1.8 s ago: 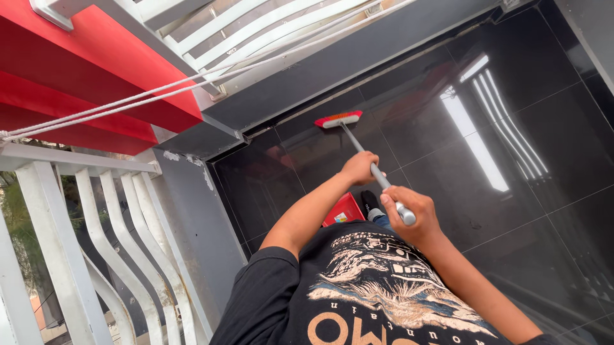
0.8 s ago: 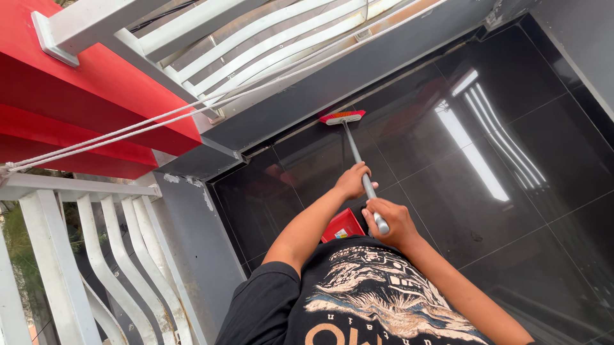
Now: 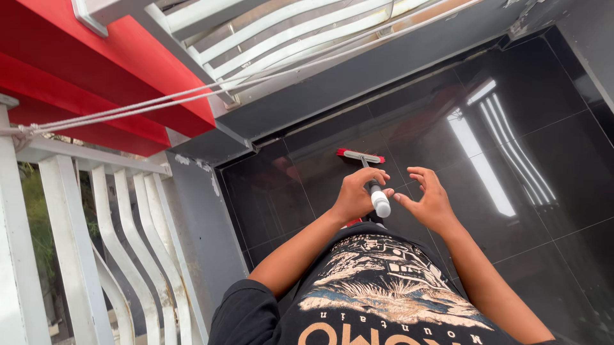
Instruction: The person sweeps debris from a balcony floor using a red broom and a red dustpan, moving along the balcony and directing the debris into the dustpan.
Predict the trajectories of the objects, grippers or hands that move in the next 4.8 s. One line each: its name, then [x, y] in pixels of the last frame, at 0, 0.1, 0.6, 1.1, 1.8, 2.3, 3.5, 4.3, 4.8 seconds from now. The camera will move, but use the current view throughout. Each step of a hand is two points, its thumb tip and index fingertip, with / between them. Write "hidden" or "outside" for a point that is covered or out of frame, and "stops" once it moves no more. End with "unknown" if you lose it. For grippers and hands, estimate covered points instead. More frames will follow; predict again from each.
red broom with grey handle: [370, 182] [365, 189] [367, 185] [342, 202] [352, 202] [334, 211] [340, 205] [343, 193] [334, 208]
left hand: [392, 196]/[382, 186] [388, 198]/[377, 191] [383, 228]/[370, 224] [343, 233]/[330, 235] [346, 219]/[339, 228] [343, 234]/[331, 243] [339, 227]/[329, 236] [348, 219]/[344, 224] [348, 227]/[340, 239]
right hand: [395, 197]/[409, 168] [385, 197]/[395, 167] [357, 186]/[364, 185] [331, 203]/[343, 205] [347, 198]/[359, 200] [323, 209]/[337, 210] [331, 205]/[343, 206] [336, 191]/[348, 190] [325, 213]/[338, 211]

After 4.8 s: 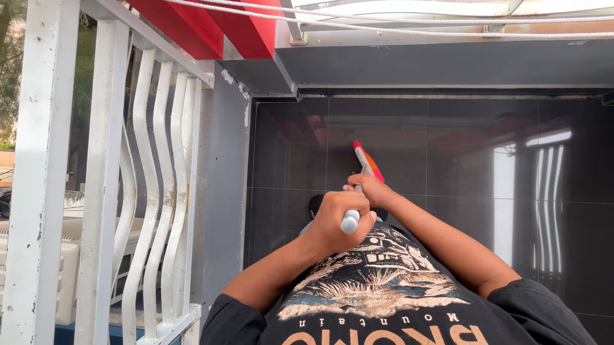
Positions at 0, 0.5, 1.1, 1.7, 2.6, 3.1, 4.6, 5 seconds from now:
red broom with grey handle: [360, 188] [368, 174] [372, 178] [364, 183] [351, 204] [377, 181] [364, 173] [368, 172]
left hand: [372, 215]/[359, 222] [380, 219]/[368, 209] [395, 194]/[377, 199] [387, 192]/[376, 198] [374, 212]/[361, 225] [375, 228]/[362, 225] [379, 168]/[370, 168] [374, 176]/[371, 167]
right hand: [345, 188]/[359, 192] [360, 173]/[364, 168] [361, 182]/[368, 182] [349, 182]/[353, 183] [343, 203]/[345, 199] [370, 168]/[375, 169] [349, 219]/[359, 218] [359, 210]/[369, 214]

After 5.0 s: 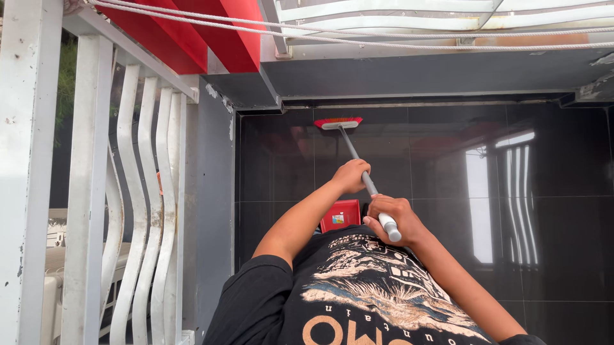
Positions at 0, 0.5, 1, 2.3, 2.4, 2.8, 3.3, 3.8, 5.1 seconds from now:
red broom with grey handle: [366, 179] [375, 182] [362, 178] [361, 193] [352, 185] [332, 182] [359, 190] [317, 171] [332, 185]
left hand: [369, 182]/[365, 174] [381, 182]/[372, 182] [365, 177]/[356, 174] [363, 186]/[356, 187] [355, 179]/[347, 180] [334, 173]/[326, 175] [361, 182]/[353, 187] [315, 172]/[312, 164] [334, 184]/[328, 183]
right hand: [366, 217]/[376, 221] [390, 237]/[398, 233] [369, 213]/[381, 218] [378, 237]/[390, 241] [370, 230]/[383, 235] [348, 223]/[359, 221] [380, 225]/[390, 227] [337, 195]/[342, 197] [359, 206]/[363, 206]

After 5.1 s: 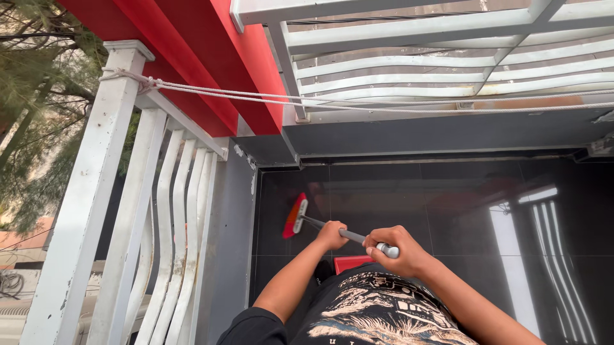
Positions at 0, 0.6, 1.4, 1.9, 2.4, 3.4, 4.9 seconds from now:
red broom with grey handle: [346, 234] [332, 237] [375, 236] [325, 254] [377, 243] [363, 238] [410, 271]
left hand: [350, 235]/[344, 234] [330, 241]/[326, 242] [377, 240]/[367, 244] [328, 254]/[320, 257] [380, 245]/[374, 244] [362, 242]/[359, 241] [405, 280]/[403, 277]
right hand: [371, 250]/[375, 251] [361, 246]/[363, 249] [396, 242]/[404, 249] [350, 264]/[357, 268] [394, 261]/[399, 263] [391, 253]/[395, 255] [447, 315]/[461, 327]

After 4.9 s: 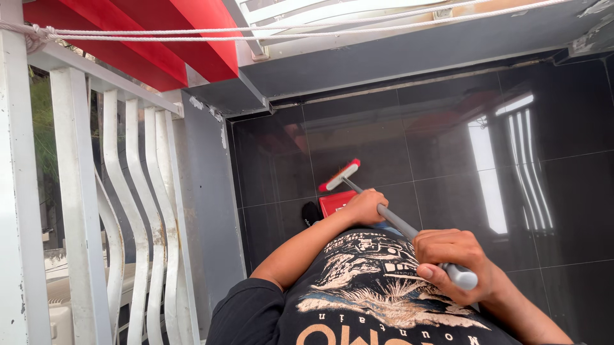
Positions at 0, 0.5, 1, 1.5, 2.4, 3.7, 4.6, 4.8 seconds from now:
red broom with grey handle: [386, 212] [378, 215] [383, 198] [410, 194] [366, 187] [373, 160] [363, 156] [350, 162]
left hand: [384, 216]/[382, 213] [375, 217]/[371, 214] [395, 212]/[401, 198] [409, 240]/[397, 233] [365, 221]/[352, 224] [360, 175]/[362, 180] [354, 180]/[351, 185] [346, 182]/[344, 190]
right hand: [419, 264]/[433, 272] [401, 263]/[408, 256] [369, 200]/[369, 194] [396, 181]/[406, 184] [360, 183]/[370, 182] [369, 158]/[371, 152] [356, 153]/[365, 152] [345, 159]/[355, 159]

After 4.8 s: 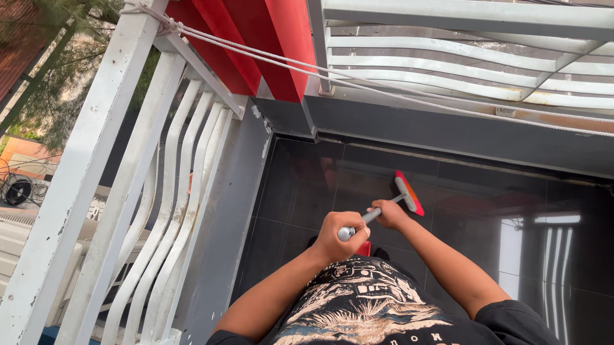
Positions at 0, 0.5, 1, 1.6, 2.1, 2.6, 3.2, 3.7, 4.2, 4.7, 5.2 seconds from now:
red broom with grey handle: [372, 215] [375, 223] [355, 226] [373, 215] [350, 238] [360, 213] [360, 225] [367, 234] [370, 249] [381, 241] [392, 245]
left hand: [364, 232]/[360, 238] [377, 254]/[370, 258] [362, 247]/[352, 257] [372, 245]/[368, 251] [371, 266]/[359, 273] [382, 238]/[368, 244] [398, 242]/[376, 252] [394, 226]/[374, 242] [400, 247]/[390, 259] [405, 292]/[378, 293] [432, 296]/[411, 298]
right hand: [367, 211]/[377, 214] [367, 219]/[375, 220] [349, 228]/[352, 225] [364, 210]/[371, 209] [351, 239]/[351, 239] [347, 213]/[354, 210] [355, 221]/[350, 214] [359, 222]/[364, 228] [356, 235]/[357, 235] [368, 234]/[371, 231] [378, 237]/[377, 234]

